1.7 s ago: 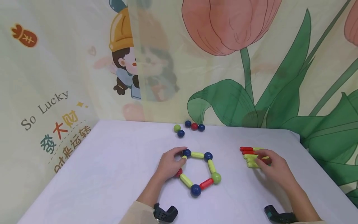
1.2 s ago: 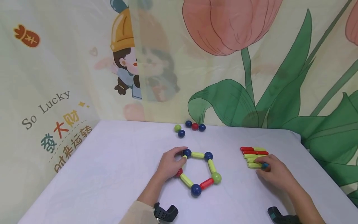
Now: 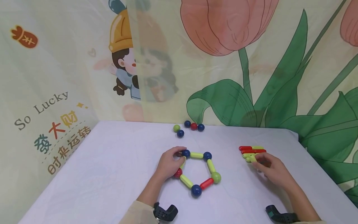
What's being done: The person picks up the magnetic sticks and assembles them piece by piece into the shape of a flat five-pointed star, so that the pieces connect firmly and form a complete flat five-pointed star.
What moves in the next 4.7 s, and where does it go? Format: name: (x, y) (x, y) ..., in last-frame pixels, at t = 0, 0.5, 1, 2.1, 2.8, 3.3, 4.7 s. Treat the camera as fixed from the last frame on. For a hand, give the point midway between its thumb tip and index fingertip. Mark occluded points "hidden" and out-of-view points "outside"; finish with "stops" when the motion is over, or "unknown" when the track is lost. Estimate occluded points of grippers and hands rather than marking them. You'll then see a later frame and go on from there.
pentagon of magnetic sticks and balls: (197, 172) (197, 171) (197, 171) (195, 179) stops
lime green magnetic stick: (255, 160) (243, 161) (228, 158) (218, 166) (217, 168) stops
light blue magnetic stick: (266, 174) (266, 174) (266, 174) (266, 174) (266, 174) (266, 174) (267, 185)
left hand: (185, 154) (185, 152) (186, 153) (183, 159) stops
right hand: (252, 162) (241, 162) (227, 161) (217, 167) (216, 170) (218, 170) (270, 173)

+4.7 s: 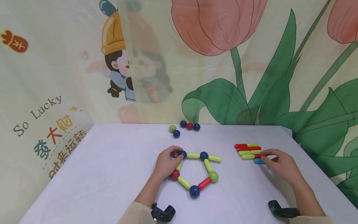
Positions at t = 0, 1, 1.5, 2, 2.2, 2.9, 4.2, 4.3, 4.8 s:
light blue magnetic stick: (260, 161) (261, 161) (257, 155) (247, 154) (241, 153) (225, 162) (220, 169) stops
right hand: (261, 156) (263, 159) (261, 154) (250, 153) (244, 152) (226, 159) (222, 164) (222, 164) (226, 157)

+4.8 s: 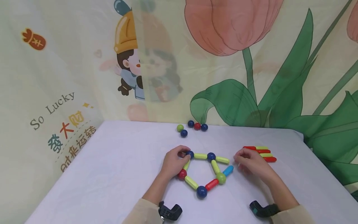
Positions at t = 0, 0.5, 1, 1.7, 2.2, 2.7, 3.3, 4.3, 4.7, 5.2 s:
dark blue magnetic ball: (204, 128) (204, 128) (204, 128) (203, 126) (205, 129) (206, 129) (206, 125) (215, 133) (223, 137) (231, 144)
right hand: (234, 159) (216, 134) (206, 125) (204, 126) (204, 129) (206, 129) (207, 124) (215, 132) (222, 136) (229, 143)

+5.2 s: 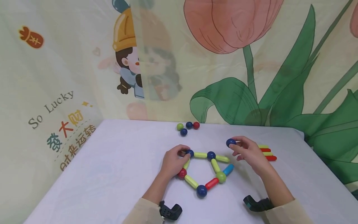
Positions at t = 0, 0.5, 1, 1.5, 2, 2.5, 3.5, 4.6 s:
lime green magnetic stick: (223, 159) (223, 159) (223, 159) (223, 159) (223, 159) (220, 152) (207, 148) (196, 149)
light blue magnetic stick: (228, 169) (228, 169) (228, 169) (228, 169) (228, 169) (227, 159) (217, 151) (206, 149)
dark blue magnetic ball: (231, 143) (235, 151) (237, 158) (234, 162) (233, 161) (230, 150) (213, 143) (200, 143)
right hand: (229, 143) (234, 151) (235, 158) (234, 159) (233, 160) (233, 157) (225, 163) (235, 155)

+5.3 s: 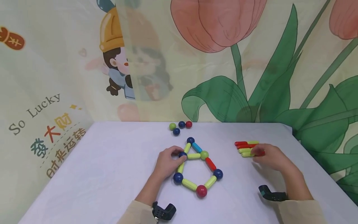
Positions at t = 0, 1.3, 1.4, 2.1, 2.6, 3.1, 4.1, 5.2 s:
lime green magnetic stick: (248, 154) (248, 155) (246, 155) (226, 152) (218, 155) stops
red magnetic stick: (260, 154) (260, 154) (260, 154) (260, 154) (260, 154) (260, 154) hidden (255, 160)
right hand: (252, 158) (249, 159) (248, 158) (224, 154) (217, 158) (216, 158) (238, 156) (254, 162)

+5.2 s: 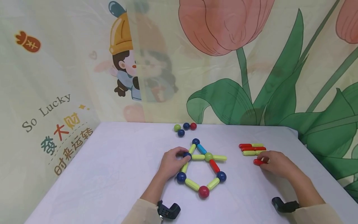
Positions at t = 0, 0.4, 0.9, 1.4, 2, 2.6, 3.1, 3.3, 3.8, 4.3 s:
red magnetic stick: (260, 162) (250, 160) (239, 163) (233, 166) (230, 170) stops
right hand: (258, 165) (247, 164) (236, 168) (230, 171) (227, 174) (224, 163) (213, 146) (210, 141) (202, 133) (196, 127)

